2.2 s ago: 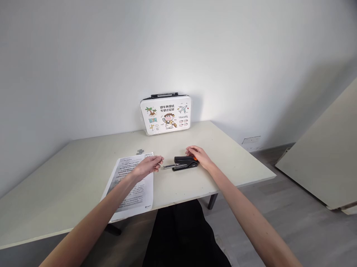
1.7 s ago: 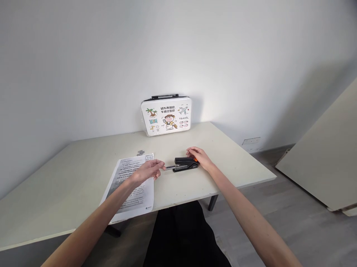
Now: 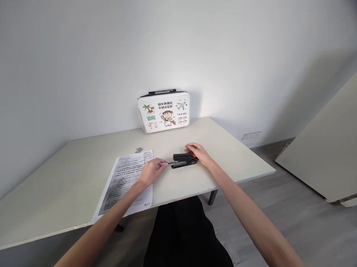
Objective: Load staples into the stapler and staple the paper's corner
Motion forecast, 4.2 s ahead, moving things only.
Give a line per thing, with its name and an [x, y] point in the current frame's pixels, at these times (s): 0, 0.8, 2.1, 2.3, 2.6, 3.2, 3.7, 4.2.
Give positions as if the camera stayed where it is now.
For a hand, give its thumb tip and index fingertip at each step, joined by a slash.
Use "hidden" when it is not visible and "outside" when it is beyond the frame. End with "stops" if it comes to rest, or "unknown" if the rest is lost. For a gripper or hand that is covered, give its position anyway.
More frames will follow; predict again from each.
black stapler with orange button: [185, 159] [183, 161] [182, 166] [182, 167] [181, 168] [184, 167] stops
printed paper sheets: [127, 183] [127, 183] [126, 184] [127, 192] [138, 197] [151, 203] [157, 198] [162, 196]
left hand: [169, 164]/[168, 164] [167, 176]/[167, 174] [141, 217]/[147, 189] [134, 219]/[149, 199] [147, 224]/[163, 200] [180, 236]/[181, 199] [179, 182]/[176, 163] [182, 179]/[177, 162]
right hand: [187, 146]/[186, 147] [186, 146]/[185, 149] [181, 152]/[183, 161] [183, 154]/[185, 163] [184, 156]/[186, 165] [182, 154]/[183, 160] [166, 154]/[169, 161] [167, 156]/[170, 162]

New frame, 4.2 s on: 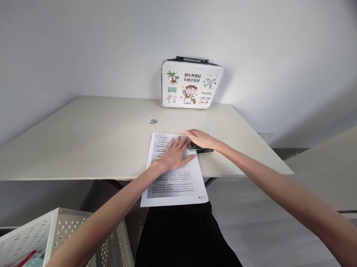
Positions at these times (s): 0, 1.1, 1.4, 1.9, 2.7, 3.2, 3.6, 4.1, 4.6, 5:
black stapler with orange button: [201, 148] [201, 149] [205, 145] [200, 146] [204, 146] [214, 139] [234, 139] [225, 143] [185, 148] [184, 149]
printed paper sheets: [174, 168] [175, 168] [174, 169] [170, 169] [159, 168] [177, 161] [219, 137] [230, 141] stops
left hand: [197, 156]/[192, 140] [197, 155]/[192, 141] [198, 156]/[191, 140] [191, 156]/[189, 141] [161, 158]/[162, 141] [162, 174]/[169, 156] [220, 150]/[220, 140] [194, 143]/[192, 136] [164, 143]/[166, 139] [164, 142]/[166, 139]
right hand: [185, 131]/[185, 139] [187, 134]/[186, 140] [186, 136]/[183, 136] [197, 132]/[192, 136] [208, 148]/[206, 145] [219, 143]/[217, 139] [240, 144]/[237, 141] [231, 148]/[228, 145] [188, 150]/[188, 146] [198, 144]/[190, 144]

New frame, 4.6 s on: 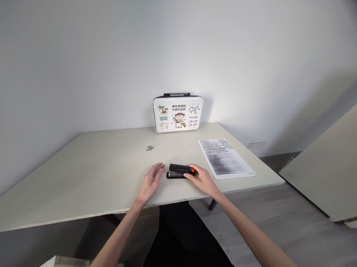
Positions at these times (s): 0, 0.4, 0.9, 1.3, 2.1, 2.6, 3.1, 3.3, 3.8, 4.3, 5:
black stapler with orange button: [182, 171] [182, 172] [182, 173] [182, 173] [181, 178] [186, 173] [158, 155] [146, 155] [143, 148] stops
strip of staples: hidden hidden hidden hidden [160, 178] [155, 183] [133, 176] [130, 179] [146, 174] [210, 157] [227, 156]
left hand: [163, 169]/[164, 165] [162, 168]/[164, 165] [148, 165]/[156, 166] [148, 165]/[156, 166] [158, 170]/[163, 166] [166, 178]/[165, 166] [137, 167]/[139, 166] [134, 171]/[137, 168] [145, 166]/[151, 164] [167, 162]/[173, 162] [137, 156]/[140, 153]
right hand: [185, 173]/[185, 168] [193, 165]/[186, 166] [193, 167]/[186, 168] [187, 172]/[186, 170] [194, 179]/[181, 180] [198, 175]/[191, 170] [161, 156]/[163, 153] [149, 157]/[151, 153] [146, 177]/[144, 173] [204, 158]/[203, 159] [241, 151]/[242, 151]

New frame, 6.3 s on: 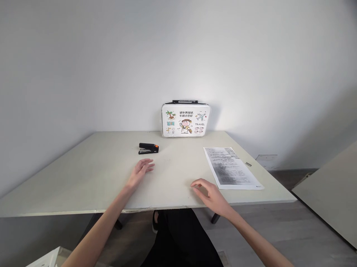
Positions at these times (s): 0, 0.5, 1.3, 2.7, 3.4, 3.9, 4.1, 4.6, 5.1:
black stapler with orange button: [148, 148] [148, 148] [148, 148] [164, 148] [205, 174] stops
printed paper sheets: [230, 167] [230, 167] [163, 181] [145, 181] stops
left hand: [149, 162]/[148, 160] [151, 174]/[151, 172] [154, 181]/[155, 173] [159, 148]/[160, 146] [200, 176]/[201, 170] [195, 177]/[190, 176] [195, 176]/[190, 177] [181, 175]/[179, 171] [151, 148]/[151, 145]
right hand: [195, 188]/[191, 188] [243, 183]/[242, 172] [191, 196]/[186, 180] [216, 172]/[213, 170] [217, 169]/[212, 171] [215, 169]/[210, 172] [216, 169]/[210, 172] stops

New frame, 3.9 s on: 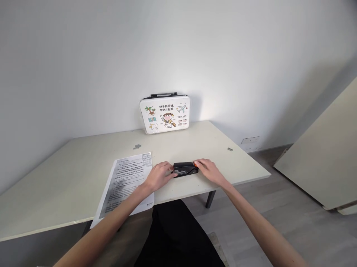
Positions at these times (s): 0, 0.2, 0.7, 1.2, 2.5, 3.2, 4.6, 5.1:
strip of staples: [136, 148] [136, 148] [136, 148] [134, 149] [167, 166] [167, 167] hidden hidden
left hand: [178, 173]/[173, 173] [178, 173]/[173, 174] [163, 174]/[162, 170] [134, 150]/[133, 147] [164, 172]/[168, 171] [165, 172]/[168, 171] [178, 177]/[177, 174] [169, 175]/[170, 168]
right hand: [197, 162]/[193, 165] [197, 162]/[193, 166] [197, 162]/[194, 167] [199, 161]/[195, 166] [201, 161]/[196, 165] [200, 161]/[196, 166] [190, 170]/[191, 167] [190, 170]/[193, 168]

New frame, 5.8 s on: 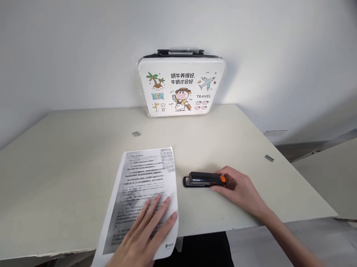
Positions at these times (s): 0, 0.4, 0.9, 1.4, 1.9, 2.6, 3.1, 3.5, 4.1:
black stapler with orange button: [205, 179] [211, 177] [203, 177] [200, 176] [196, 178] [194, 179] [202, 178] [208, 177] [224, 178]
printed paper sheets: [143, 202] [170, 208] [174, 204] [167, 209] [169, 211] stops
left hand: [142, 246]/[176, 218] [192, 263]/[209, 235] [194, 190]/[194, 162] [187, 197]/[189, 168] [190, 197]/[191, 167] [191, 198]/[192, 167] [191, 198]/[191, 167] [189, 197]/[190, 169] [188, 194]/[191, 165]
right hand: [212, 186]/[215, 180] [216, 182]/[217, 175] [196, 158]/[188, 156] [187, 158]/[181, 156] [185, 162]/[180, 157] [184, 166]/[179, 161] [184, 166]/[181, 160] [180, 167]/[177, 156] [229, 185]/[230, 177]

